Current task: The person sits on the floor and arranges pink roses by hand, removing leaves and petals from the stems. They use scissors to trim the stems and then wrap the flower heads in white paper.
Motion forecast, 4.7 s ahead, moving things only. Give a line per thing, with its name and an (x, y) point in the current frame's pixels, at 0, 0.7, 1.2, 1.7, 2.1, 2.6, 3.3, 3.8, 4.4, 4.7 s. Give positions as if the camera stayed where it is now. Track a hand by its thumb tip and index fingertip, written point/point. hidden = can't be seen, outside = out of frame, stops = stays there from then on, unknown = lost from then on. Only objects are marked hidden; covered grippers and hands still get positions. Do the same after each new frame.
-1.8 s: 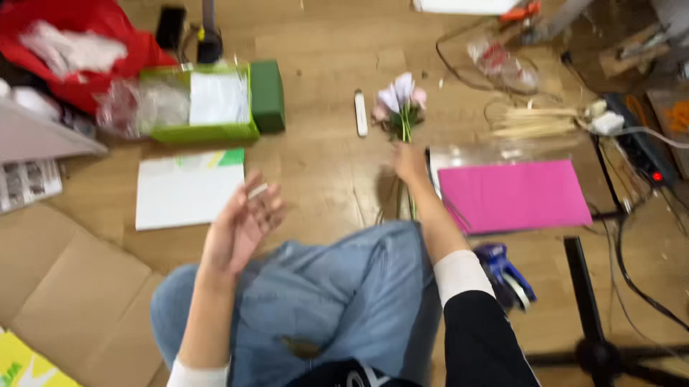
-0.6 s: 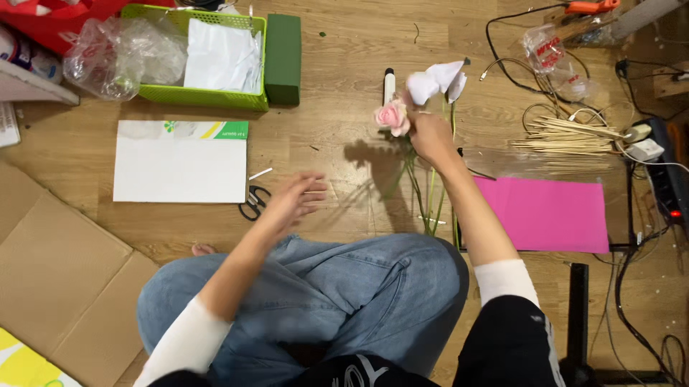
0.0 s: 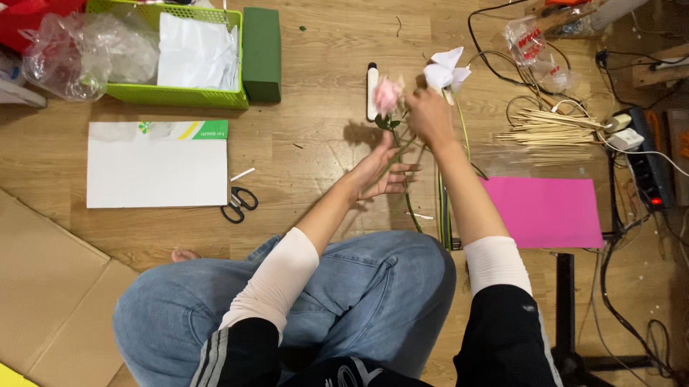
pink rose: (388, 99) outside (494, 16) (241, 144) (234, 113) (227, 123) (224, 130) (243, 128) (216, 117) (189, 112)
pink rose: hidden (538, 55) (480, 80) (432, 101) stops
pink rose: hidden (570, 8) (516, 66) (474, 111) stops
left hand: (389, 128)/(413, 149) (431, 179)/(438, 153) (394, 184)/(387, 166) (234, 168)/(245, 159) (200, 158)/(214, 146) (198, 156)/(202, 150) (201, 162)/(203, 165) (229, 165)/(231, 171) (203, 150)/(202, 144) (176, 145)/(179, 140)
right hand: (411, 113)/(410, 104) (480, 15)/(468, 14) (466, 63)/(463, 62) (251, 176)/(251, 153) (208, 156)/(214, 152) (228, 156)/(232, 155) (233, 161)/(242, 156) (255, 147)/(256, 147) (276, 149)/(275, 144) (267, 159)/(266, 161)

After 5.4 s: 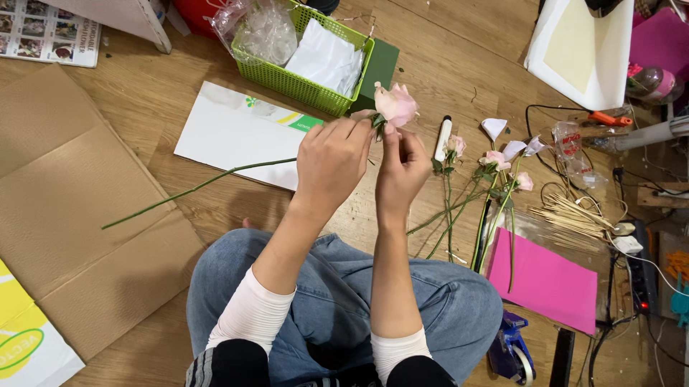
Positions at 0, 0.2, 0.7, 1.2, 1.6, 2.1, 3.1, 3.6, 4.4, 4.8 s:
pink rose: (394, 108) (398, 110) (415, 125) (415, 126) (418, 127) (426, 129) (415, 119) (446, 165) (427, 177) (424, 177)
left hand: (372, 130)/(368, 125) (376, 132)/(371, 126) (388, 151)/(385, 147) (390, 152)/(386, 149) (394, 153)/(388, 152) (397, 155)/(396, 154) (378, 132)/(379, 129) (411, 177)/(403, 178) (398, 195)/(402, 186) (394, 191)/(402, 183)
right hand: (388, 126)/(380, 133) (392, 128)/(383, 149) (414, 150)/(404, 162) (416, 165)/(413, 164) (412, 158)/(418, 151) (418, 153)/(421, 152) (438, 171)/(434, 176) (407, 199)/(435, 196) (439, 203)/(434, 204) (485, 198)/(463, 205)

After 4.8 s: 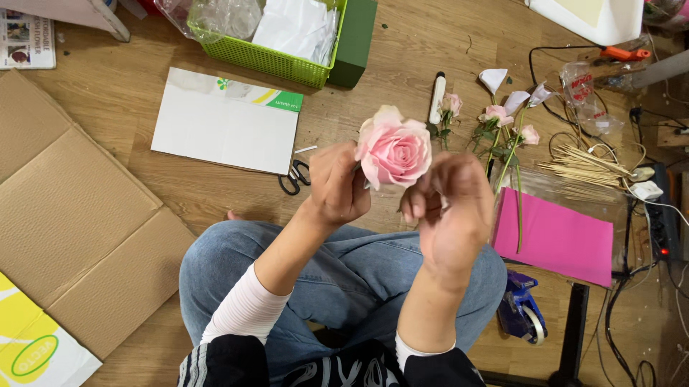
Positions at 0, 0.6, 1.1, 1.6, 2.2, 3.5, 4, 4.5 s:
pink rose: (394, 151) (417, 139) (416, 135) (408, 121) (415, 130) (426, 146) (426, 134) (409, 130)
left hand: (361, 171)/(371, 159) (382, 150)/(389, 152) (377, 148)/(385, 147) (375, 136)/(375, 139) (376, 146)/(372, 151) (387, 150)/(390, 160) (390, 155)/(385, 167) (383, 148)/(377, 153)
right hand: (463, 168)/(439, 178) (402, 186)/(419, 173) (400, 166)/(396, 166) (465, 185)/(448, 198) (395, 167)/(416, 151) (426, 171)/(426, 174) (427, 156)/(429, 164) (468, 162)/(453, 171)

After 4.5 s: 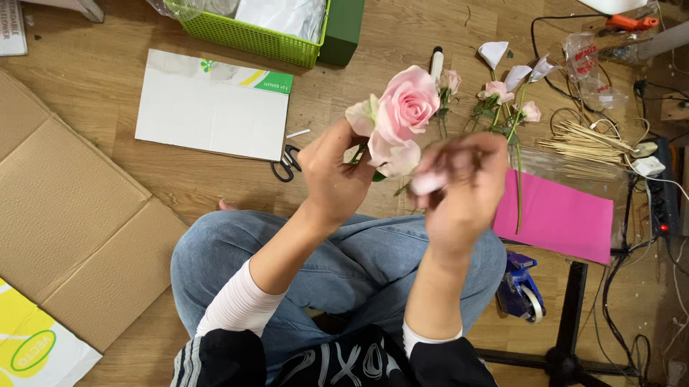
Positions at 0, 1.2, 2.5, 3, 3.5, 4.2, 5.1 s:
pink rose: (404, 111) (408, 106) (404, 92) (415, 105) (374, 77) (364, 149) (397, 132)
left hand: (376, 131)/(370, 137) (369, 127)/(371, 128) (375, 116)/(364, 114) (383, 124)/(373, 119) (358, 105)/(343, 109) (367, 116)/(375, 117) (367, 116)/(376, 116)
right hand: (468, 145)/(451, 155) (407, 136)/(412, 128) (387, 134)/(403, 112) (411, 136)/(408, 142) (442, 131)/(429, 114) (368, 202)/(353, 176) (400, 164)/(426, 156)

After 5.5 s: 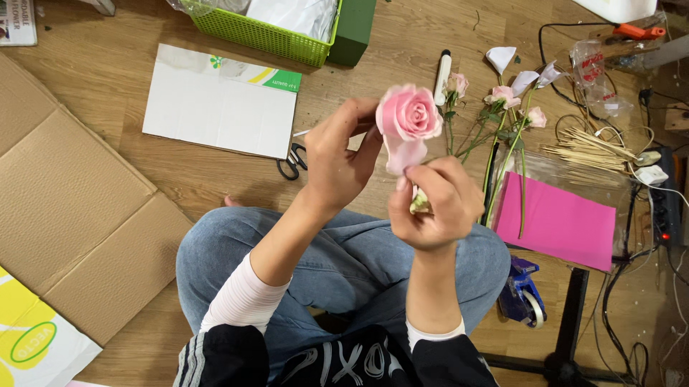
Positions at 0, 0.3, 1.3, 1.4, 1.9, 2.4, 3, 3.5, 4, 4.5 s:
pink rose: (409, 117) (416, 118) (417, 102) (419, 105) (409, 103) (412, 165) (417, 170) stops
left hand: (381, 117)/(389, 111) (385, 120)/(393, 114) (390, 123)/(392, 110) (392, 124)/(393, 112) (386, 120)/(392, 109) (405, 135)/(421, 139) (406, 134)/(420, 140) (407, 136)/(422, 138) (402, 131)/(419, 136) (414, 135)/(427, 140)
right hand: (405, 171)/(412, 166) (413, 153)/(452, 137) (404, 136)/(414, 126) (406, 135)/(413, 130) (500, 158)/(461, 163) (417, 205)/(409, 187) (453, 195)/(447, 168) (422, 217)/(408, 192) (415, 222)/(390, 202) (487, 184)/(466, 164)

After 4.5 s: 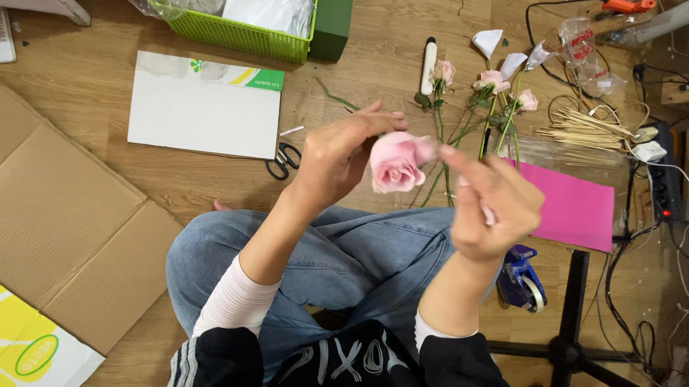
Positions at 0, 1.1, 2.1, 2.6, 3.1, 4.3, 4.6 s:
pink rose: (398, 162) (318, 129) (323, 138) stops
pink rose: (441, 82) (449, 70) (327, 12) (423, 85) (435, 85) stops
left hand: (388, 128)/(401, 132) (320, 126)/(311, 124) (367, 39)/(364, 15) (375, 98)/(382, 96) (386, 112)/(394, 115) (395, 119)/(406, 126) (396, 119)/(407, 124)
right hand: (465, 174)/(443, 154) (462, 123)/(456, 127) (425, 138)/(424, 141) (421, 123)/(432, 119) (419, 119)/(431, 116) (433, 120)/(440, 115) (452, 137)/(453, 123)

